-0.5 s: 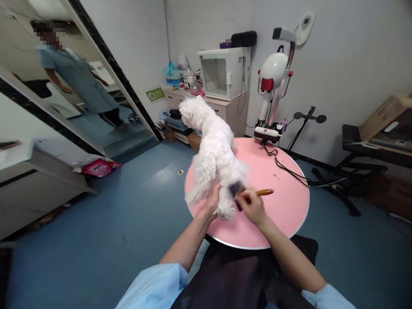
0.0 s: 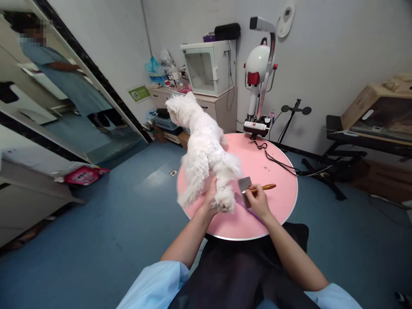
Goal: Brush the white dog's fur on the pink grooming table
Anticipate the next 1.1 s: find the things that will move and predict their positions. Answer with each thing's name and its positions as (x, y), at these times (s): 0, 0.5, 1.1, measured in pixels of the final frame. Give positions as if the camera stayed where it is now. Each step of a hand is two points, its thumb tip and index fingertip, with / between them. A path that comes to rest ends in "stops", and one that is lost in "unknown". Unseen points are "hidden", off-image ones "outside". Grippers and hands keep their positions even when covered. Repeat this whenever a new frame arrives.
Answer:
left hand: (218, 174)/(228, 185) (229, 175)/(232, 182) (236, 200)/(234, 197)
right hand: (245, 192)/(246, 194) (230, 201)/(232, 210) (238, 201)/(238, 214)

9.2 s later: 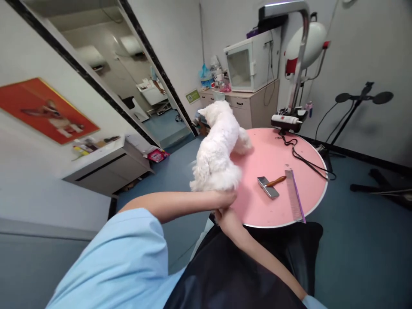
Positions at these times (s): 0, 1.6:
slicker brush with wooden handle: (271, 185) (257, 162)
right hand: (214, 207)/(216, 207) (250, 165)/(248, 166)

